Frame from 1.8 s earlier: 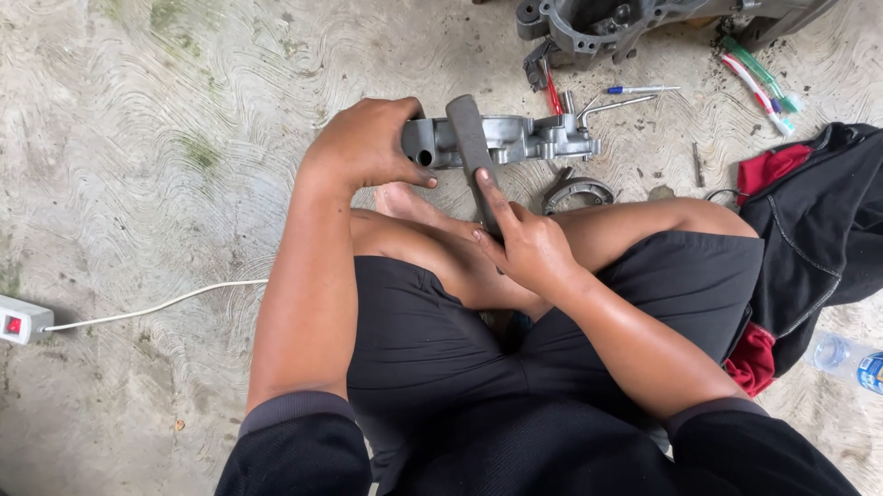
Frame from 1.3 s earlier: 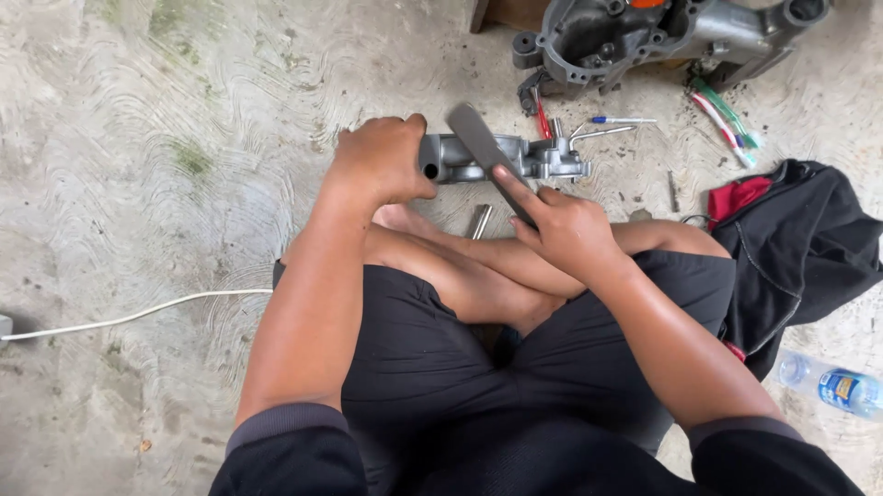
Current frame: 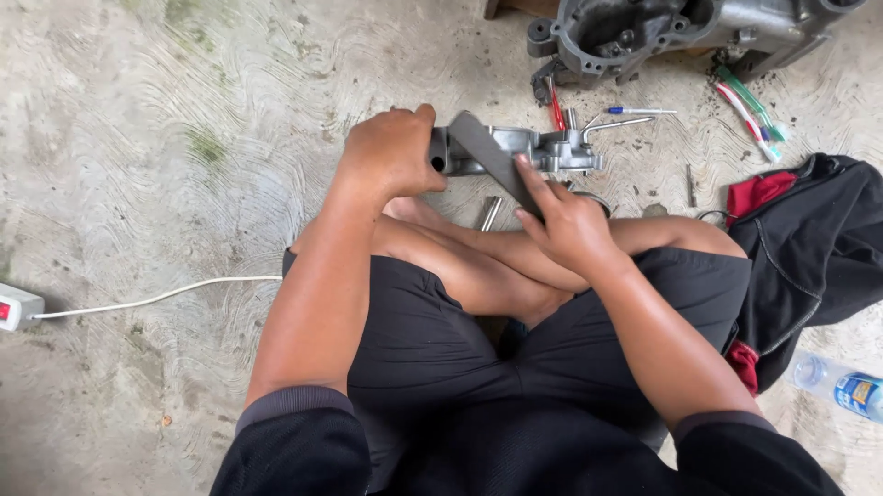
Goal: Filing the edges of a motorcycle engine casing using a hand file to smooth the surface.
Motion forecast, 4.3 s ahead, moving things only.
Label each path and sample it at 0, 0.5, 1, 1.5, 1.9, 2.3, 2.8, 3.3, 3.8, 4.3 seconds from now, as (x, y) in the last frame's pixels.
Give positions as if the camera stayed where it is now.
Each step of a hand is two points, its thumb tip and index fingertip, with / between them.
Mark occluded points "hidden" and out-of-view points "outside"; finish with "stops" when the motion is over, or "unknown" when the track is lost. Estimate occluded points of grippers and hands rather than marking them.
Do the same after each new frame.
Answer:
grey metal engine casing half: (466, 152) (461, 143) (463, 151) (470, 150) (471, 144) (469, 138) (466, 140) (479, 150) (485, 159) (472, 172)
flat dark hand file: (499, 168) (539, 127) (530, 182) (522, 211) (532, 216) (552, 179) (572, 144) (581, 151) (578, 187) (589, 238)
left hand: (434, 179)/(420, 135) (431, 175)/(411, 124) (440, 187)/(424, 130) (441, 187)/(430, 140) (427, 181)/(432, 132) (417, 167)/(428, 127) (422, 172)/(424, 128) (476, 174)/(465, 132) (473, 193)/(463, 167) (482, 205)/(490, 185)
right hand: (517, 213)/(517, 160) (532, 194)/(554, 131) (520, 214)/(540, 154) (501, 240)/(493, 223) (501, 255)/(509, 235) (510, 235)/(519, 222) (565, 220)/(611, 148) (571, 212)/(581, 163) (559, 243)/(578, 191) (582, 277)/(591, 237)

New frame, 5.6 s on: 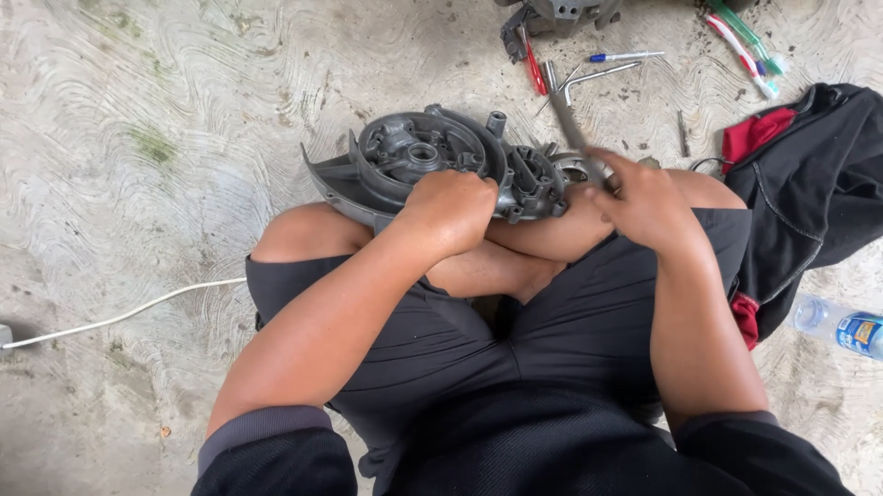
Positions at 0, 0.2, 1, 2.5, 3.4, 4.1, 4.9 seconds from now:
flat dark hand file: (582, 149) (588, 146) (573, 184) (549, 221) (520, 193) (570, 212) (535, 210)
left hand: (474, 203)/(472, 208) (474, 204)/(473, 207) (477, 209)/(474, 203) (461, 161)/(436, 134) (406, 135)/(380, 96) (419, 152)/(394, 110) (410, 150)/(388, 107)
right hand: (590, 199)/(587, 155) (606, 195)/(604, 152) (604, 237)/(588, 188) (494, 254)/(521, 255) (476, 228)/(496, 229) (597, 294)/(547, 225) (521, 271)/(527, 272)

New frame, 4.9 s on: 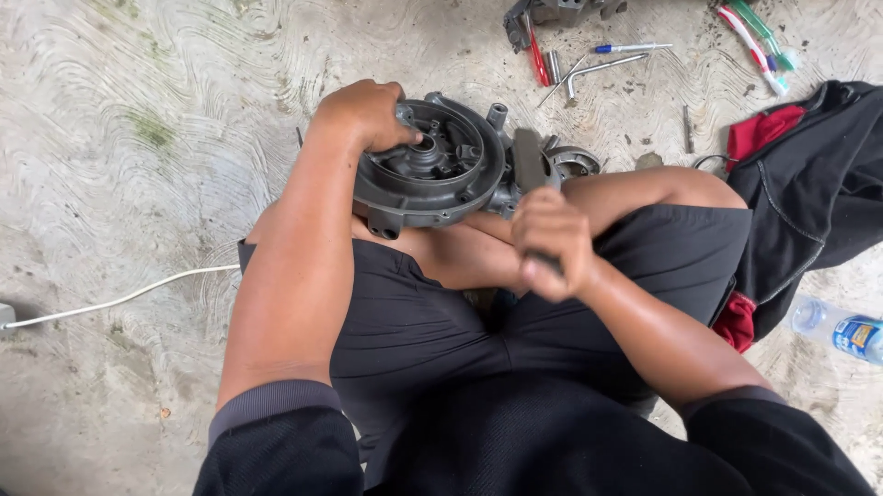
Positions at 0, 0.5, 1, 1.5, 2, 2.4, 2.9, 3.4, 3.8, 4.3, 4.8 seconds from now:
flat dark hand file: (535, 201) (558, 183) (561, 181) (561, 190) (547, 209) (557, 183) (542, 200) (545, 200) (548, 194) (549, 168) (557, 191)
left hand: (414, 141)/(393, 99) (414, 146)/(389, 109) (415, 144)/(396, 128) (413, 144)/(384, 130) (410, 140)/(384, 124) (410, 143)/(387, 122) (418, 143)/(386, 111) (463, 159)/(431, 149) (459, 207)/(461, 187) (452, 201)/(458, 194) (454, 199)/(460, 189)
right hand: (520, 262)/(527, 264) (548, 227)/(548, 236) (548, 230)/(553, 236) (547, 238)/(555, 246) (543, 282)/(534, 283) (543, 233)/(552, 239) (536, 278)/(543, 267) (536, 273)/(538, 265) (538, 263)/(538, 259) (538, 220)/(538, 220) (551, 248)/(547, 250)

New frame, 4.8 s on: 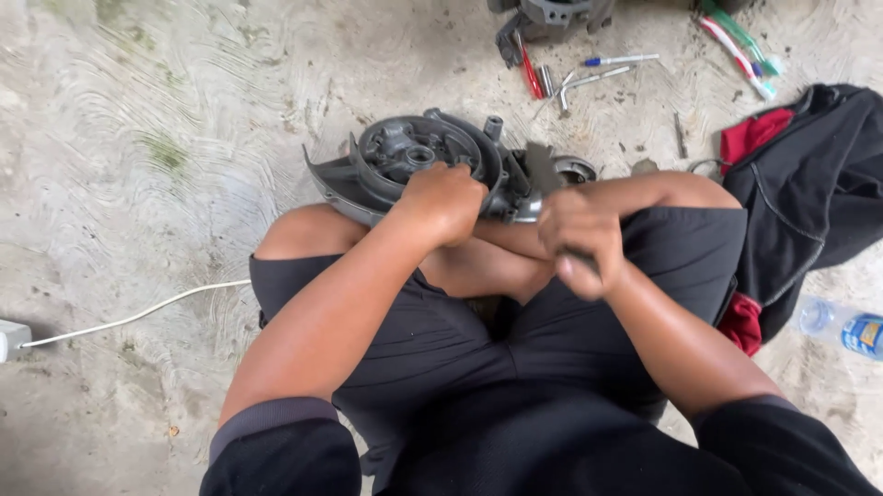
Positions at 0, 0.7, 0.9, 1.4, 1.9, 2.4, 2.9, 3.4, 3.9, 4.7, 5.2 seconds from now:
flat dark hand file: (559, 207) (568, 231) (566, 219) (547, 208) (561, 189) (560, 207) (567, 231) (536, 217) (547, 202) (521, 212) (544, 191)
left hand: (459, 215)/(465, 206) (467, 225)/(471, 200) (465, 226)/(468, 200) (460, 222)/(462, 207) (467, 234)/(461, 213) (463, 226)/(461, 209) (466, 223)/(463, 205) (461, 224)/(465, 207) (471, 227)/(463, 210) (464, 220)/(456, 210) (465, 220)/(453, 215)
right hand: (554, 261)/(551, 264) (544, 297)/(547, 288) (556, 295)/(555, 281) (537, 266)/(542, 266) (544, 226)/(549, 234) (550, 261)/(556, 263) (533, 298)/(548, 290) (499, 285)/(518, 274) (481, 245)/(509, 238) (465, 280)/(494, 265) (519, 234)/(528, 237)

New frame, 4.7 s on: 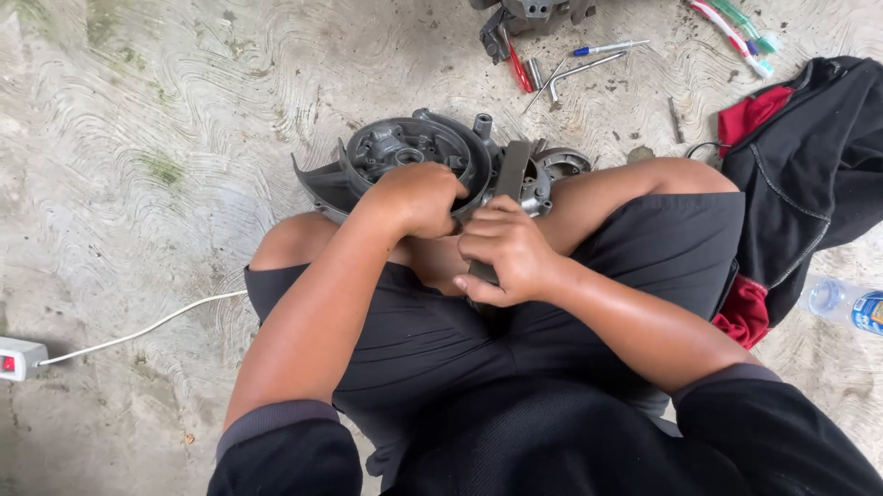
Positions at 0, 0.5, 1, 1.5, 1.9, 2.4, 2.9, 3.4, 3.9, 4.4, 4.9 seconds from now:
flat dark hand file: (501, 211) (521, 188) (525, 198) (534, 196) (526, 209) (540, 202) (528, 203) (520, 196) (515, 196) (525, 204) (515, 186)
right hand: (449, 282)/(480, 266) (498, 233)/(511, 235) (486, 257)/(511, 253) (497, 248)/(518, 246) (494, 274)/(519, 266) (495, 260)/(520, 251) (501, 265)/(521, 260) (498, 251)/(509, 250) (504, 251)/(516, 249) (510, 259)/(525, 259) (492, 239)/(513, 237)

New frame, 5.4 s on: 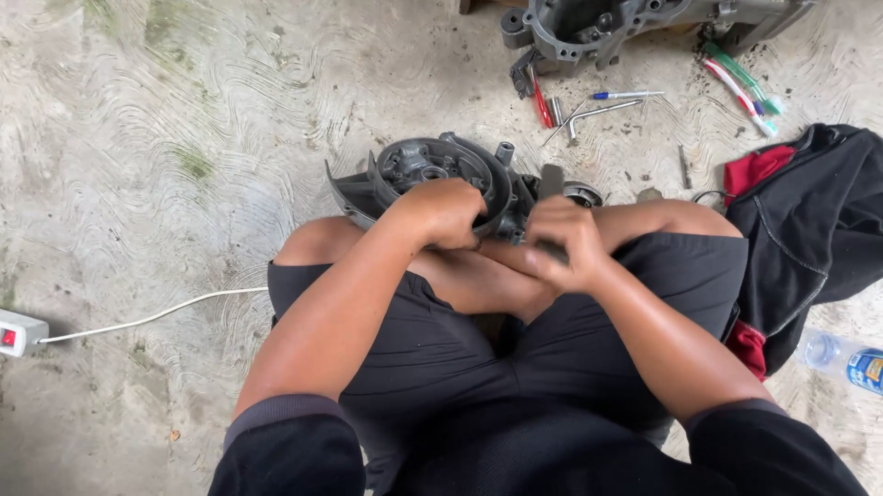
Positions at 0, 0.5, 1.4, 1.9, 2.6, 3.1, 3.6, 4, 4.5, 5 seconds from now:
flat dark hand file: (550, 215) (548, 219) (552, 217) (554, 217) (544, 217) (548, 217) (549, 203) (548, 224) (555, 238) (555, 225)
left hand: (472, 238)/(465, 231) (474, 235)/(466, 225) (475, 241)/(462, 230) (477, 239)/(462, 228) (476, 232)/(465, 227) (478, 231)/(467, 226) (481, 238)/(469, 225) (481, 231)/(463, 226) (481, 238)/(471, 217) (480, 233)/(471, 214)
right hand: (518, 253)/(536, 255) (519, 270)/(534, 273) (514, 253)/(533, 259) (539, 265)/(549, 267) (518, 271)/(533, 274) (532, 271)/(545, 271) (521, 244)/(539, 247) (524, 287)/(541, 282) (530, 314)/(549, 307) (534, 290)/(543, 284)

